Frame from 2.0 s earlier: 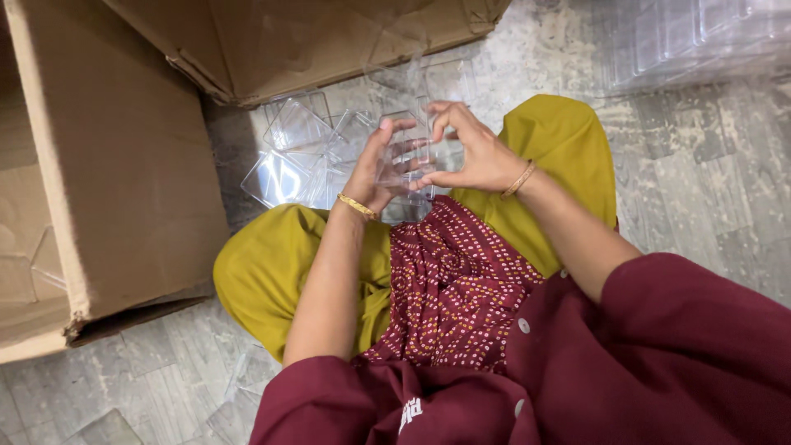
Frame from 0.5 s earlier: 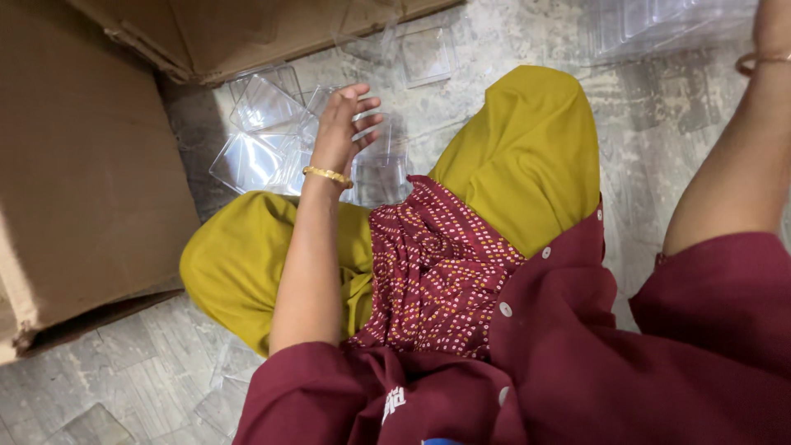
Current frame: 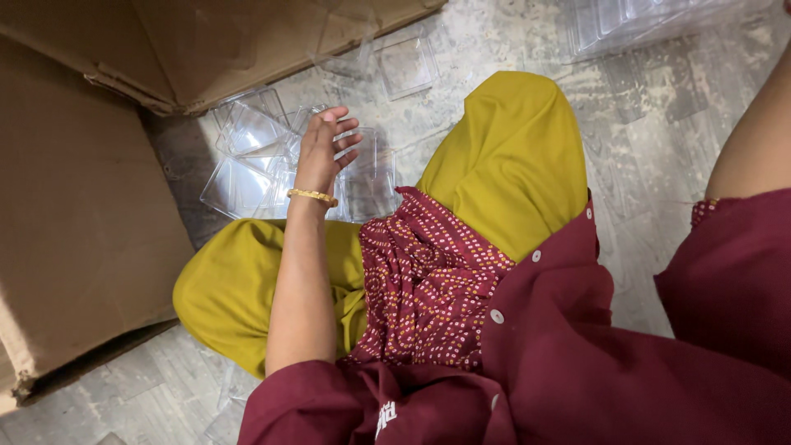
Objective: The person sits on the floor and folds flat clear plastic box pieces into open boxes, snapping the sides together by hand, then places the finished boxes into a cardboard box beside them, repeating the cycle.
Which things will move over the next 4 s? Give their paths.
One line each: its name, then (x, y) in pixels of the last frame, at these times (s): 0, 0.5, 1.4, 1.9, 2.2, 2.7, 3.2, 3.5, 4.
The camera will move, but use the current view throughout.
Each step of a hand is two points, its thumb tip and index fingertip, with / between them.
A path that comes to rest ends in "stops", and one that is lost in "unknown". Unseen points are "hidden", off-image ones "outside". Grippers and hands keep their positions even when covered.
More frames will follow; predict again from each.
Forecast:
clear plastic box half: hidden hidden (251, 121) (272, 110) (298, 123) (358, 140) (363, 141) (364, 145) (370, 145)
clear plastic box half: hidden hidden (315, 136) (352, 146) (423, 118) (397, 125) (386, 137) stops
left hand: (330, 114)/(344, 112) (327, 111)/(340, 108) (224, 107)/(210, 106) (242, 101)/(228, 97) (268, 103)/(278, 83) (324, 111)/(359, 99) (345, 116)/(373, 104) (349, 118)/(372, 109) (327, 121)/(349, 86)

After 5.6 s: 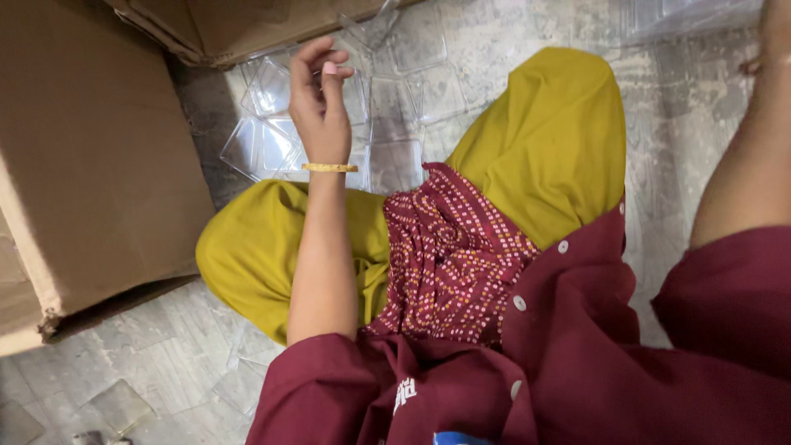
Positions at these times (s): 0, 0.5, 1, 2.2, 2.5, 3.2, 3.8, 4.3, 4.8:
clear plastic box half: hidden hidden (342, 51) (360, 93) (386, 104) (405, 114) (501, 59) hidden hidden
clear plastic box half: hidden hidden hidden (444, 73) (443, 83) (428, 113) (514, 60) hidden hidden
left hand: (327, 64)/(326, 44) (302, 62)/(301, 44) (326, 63)/(319, 44) (320, 57)/(350, 51) (348, 66)/(381, 56) (384, 76)/(414, 74) (361, 64)/(382, 57) (347, 69)/(365, 64) (343, 52)/(353, 43)

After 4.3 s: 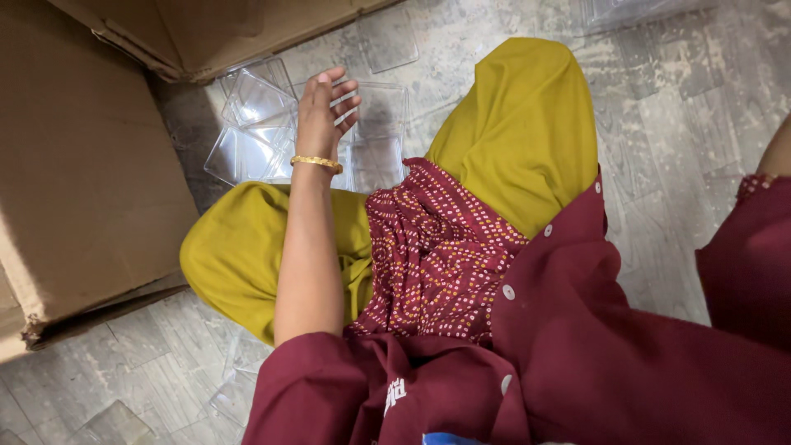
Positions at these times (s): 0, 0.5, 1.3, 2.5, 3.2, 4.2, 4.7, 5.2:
clear plastic box: hidden hidden outside (364, 67) (382, 93) (495, 44) hidden hidden
left hand: (323, 75)/(341, 71) (317, 59)/(326, 50) (249, 41)/(254, 28) (361, 67)/(336, 57) (355, 70)/(383, 65) (376, 89)/(382, 81) (359, 93)/(356, 82) (415, 70)/(408, 53)

